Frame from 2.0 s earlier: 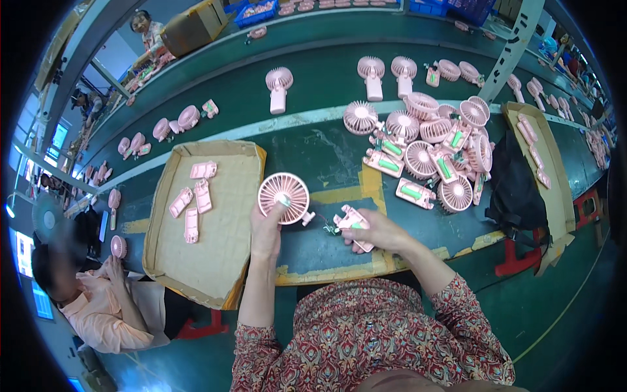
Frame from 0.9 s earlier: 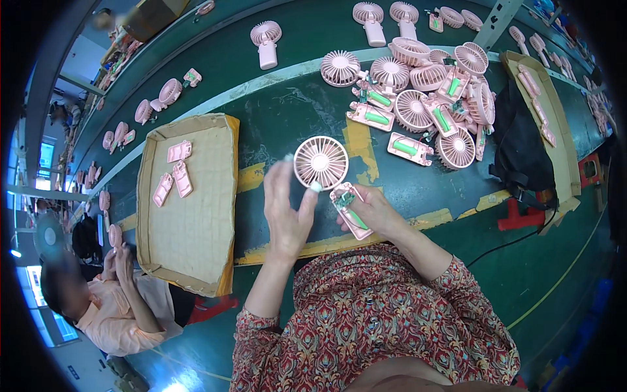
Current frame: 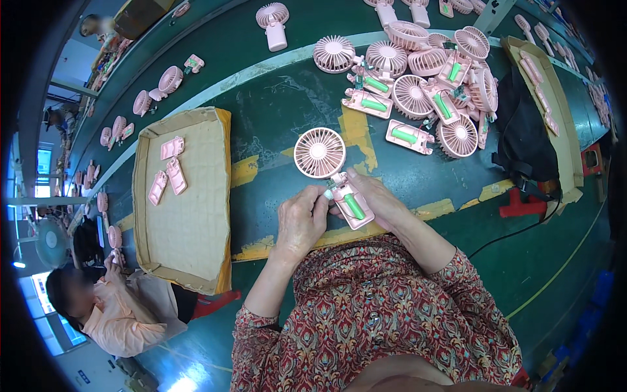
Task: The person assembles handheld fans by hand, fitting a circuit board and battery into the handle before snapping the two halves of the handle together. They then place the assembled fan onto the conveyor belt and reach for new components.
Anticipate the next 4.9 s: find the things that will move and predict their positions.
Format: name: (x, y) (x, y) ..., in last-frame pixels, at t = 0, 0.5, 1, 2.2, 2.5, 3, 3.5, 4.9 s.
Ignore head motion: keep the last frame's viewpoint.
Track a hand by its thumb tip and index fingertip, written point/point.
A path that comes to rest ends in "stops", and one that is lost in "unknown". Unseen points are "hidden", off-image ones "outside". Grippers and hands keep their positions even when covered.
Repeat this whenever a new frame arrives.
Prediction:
pink round fan head: (319, 153) (319, 153) (318, 155) (317, 157) (315, 158) (317, 154) (325, 141) (313, 146)
pink handle half with battery and circuit board: (351, 203) (351, 204) (349, 205) (348, 206) (346, 206) (348, 204) (344, 196) (330, 201)
pink handle cover: (176, 176) (176, 176) (176, 176) (176, 176) (176, 176) (176, 176) (176, 176) (289, 190)
left hand: (323, 198)/(322, 193) (327, 197)/(325, 194) (327, 198)/(324, 195) (331, 206)/(338, 187) (331, 209)/(336, 187) (330, 198)/(336, 173) (326, 207)/(327, 189) (289, 212)/(273, 189)
right hand: (352, 169)/(334, 186) (348, 175)/(334, 186) (347, 178)/(333, 186) (340, 198)/(335, 193) (341, 198)/(336, 190) (341, 188)/(332, 191) (340, 176)/(332, 178) (324, 179)/(315, 182)

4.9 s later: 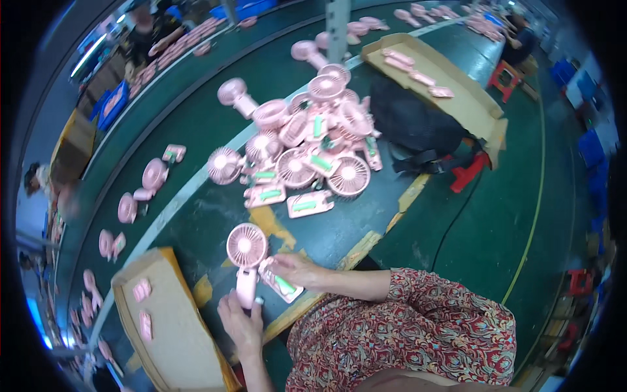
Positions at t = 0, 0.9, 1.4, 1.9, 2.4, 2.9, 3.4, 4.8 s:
pink round fan head: (247, 245) (253, 243) (253, 246) (254, 246) (254, 246) (254, 247) (255, 247) (261, 239)
pink handle cover: (246, 287) (277, 281) (279, 284) (278, 284) (279, 283) (281, 285) (284, 284) (287, 285)
left hand: (254, 304)/(233, 292) (297, 292)/(263, 281) (298, 297)/(265, 284) (294, 298)/(265, 283) (297, 297)/(266, 283) (300, 297)/(268, 285) (303, 297)/(269, 282) (293, 287)/(303, 287)
right hand: (267, 267)/(263, 271) (287, 274)/(267, 265) (284, 282)/(265, 269) (283, 268)/(272, 265) (284, 272)/(271, 266) (285, 283)/(266, 269) (288, 282)/(268, 267) (281, 273)/(269, 269)

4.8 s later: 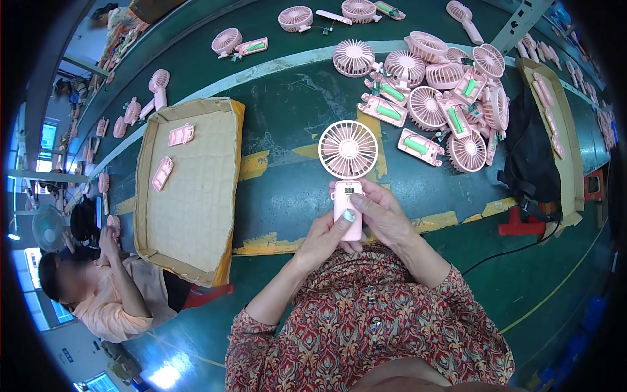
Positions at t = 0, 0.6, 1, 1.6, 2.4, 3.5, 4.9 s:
pink round fan head: (348, 150) (378, 161) (373, 155) (257, 50) (313, 10) stops
pink handle half with battery and circuit board: (349, 211) (363, 223) (362, 216) (243, 79) hidden (306, 32) (306, 32)
pink handle cover: (348, 211) (362, 223) (362, 216) (243, 79) hidden (306, 32) (306, 32)
pink round fan head: (226, 41) (226, 41) (226, 41) (226, 41) (278, 18) (358, 82) (363, 65)
bunch of pink handle covers: (547, 112) (547, 112) (547, 112) (547, 112) (547, 112) (547, 112) (540, 95)
left hand: (352, 217)/(356, 221) (365, 238)/(359, 234) (366, 231)/(365, 232) (248, 88)/(238, 84) (263, 40)/(256, 44) (289, 114)/(281, 109) (296, 114)/(282, 108)
right hand: (355, 196)/(339, 184) (367, 216)/(354, 195) (366, 209)/(357, 192) (387, 182)/(382, 177) (378, 195)/(375, 186) (552, 147)/(552, 147) (534, 102)/(540, 109)

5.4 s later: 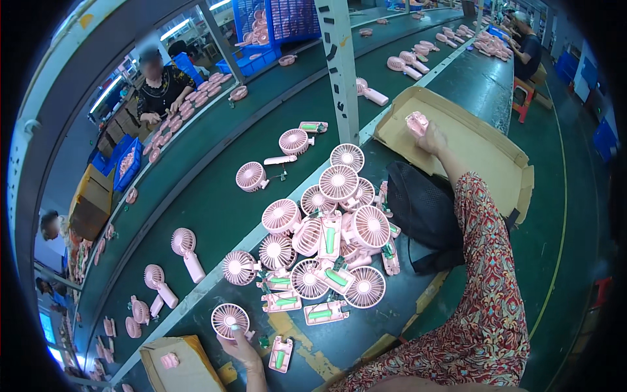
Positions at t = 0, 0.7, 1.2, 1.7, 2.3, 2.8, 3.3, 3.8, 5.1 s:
pink round fan head: (230, 320) (235, 308) (236, 298) (227, 335) (226, 365) (248, 379) (256, 369) (264, 353) (265, 355)
pink handle half with battery and circuit board: (281, 354) (281, 354) (281, 354) (281, 354) (301, 367) (304, 377) (305, 379) (310, 367) (312, 369)
bunch of pink handle covers: (417, 124) (233, 314) (186, 377) stops
left hand: (233, 327)/(223, 321) (251, 310)/(237, 306) (251, 310)/(236, 306) (230, 340)/(233, 327) (228, 368)/(236, 351) (259, 380)/(247, 361) (266, 370)/(263, 354) (294, 374)/(284, 369) (291, 369)/(289, 368)
right hand: (419, 137)/(429, 126) (223, 349)/(217, 327) (211, 360)/(205, 332) (288, 339)/(284, 317) (293, 361)/(288, 360) (291, 376)/(288, 372) (291, 376)/(288, 375) (299, 355)/(296, 358) (298, 352)/(294, 359)

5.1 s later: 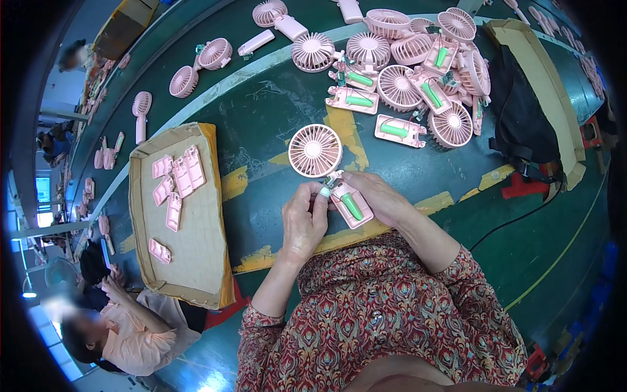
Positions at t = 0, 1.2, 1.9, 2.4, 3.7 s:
pink round fan head: (315, 151) (314, 150) (314, 149) (324, 147) (323, 141)
pink handle cover: (194, 167) (194, 167) (194, 167) (194, 167) (300, 194)
left hand: (326, 192)/(323, 191) (327, 195)/(326, 182) (334, 204)/(338, 181) (329, 195)/(328, 171) (303, 215)/(282, 196)
right hand: (345, 172)/(331, 184) (344, 175)/(332, 185) (340, 194)/(334, 186) (351, 177)/(338, 178) (341, 177)/(326, 180)

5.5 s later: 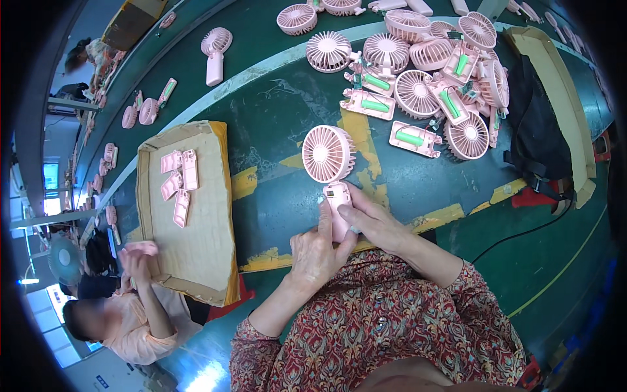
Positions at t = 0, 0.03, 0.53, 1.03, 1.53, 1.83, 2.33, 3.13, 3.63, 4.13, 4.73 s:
pink round fan head: (328, 154) (328, 154) (329, 153) (330, 154) (333, 154) (339, 151) stops
pink handle cover: (339, 211) (339, 211) (334, 212) (336, 213) (342, 215) (341, 212) (299, 184) (294, 172) (294, 172) (299, 187) (304, 208)
left hand: (350, 234)/(320, 201) (350, 234)/(320, 202) (348, 234)/(320, 199) (348, 236)/(322, 201) (355, 238)/(325, 201) (355, 231)/(323, 199) (314, 204)/(305, 185) (339, 197)/(340, 189) (330, 196)/(322, 182) (303, 198)/(287, 194) (310, 221)/(290, 207)
right hand: (343, 209)/(335, 185) (342, 207)/(335, 184) (338, 205)/(335, 185) (340, 201)/(333, 189) (344, 203)/(335, 188) (349, 198)/(339, 186) (348, 198)/(340, 185) (349, 200)/(342, 183) (357, 187)/(343, 184) stops

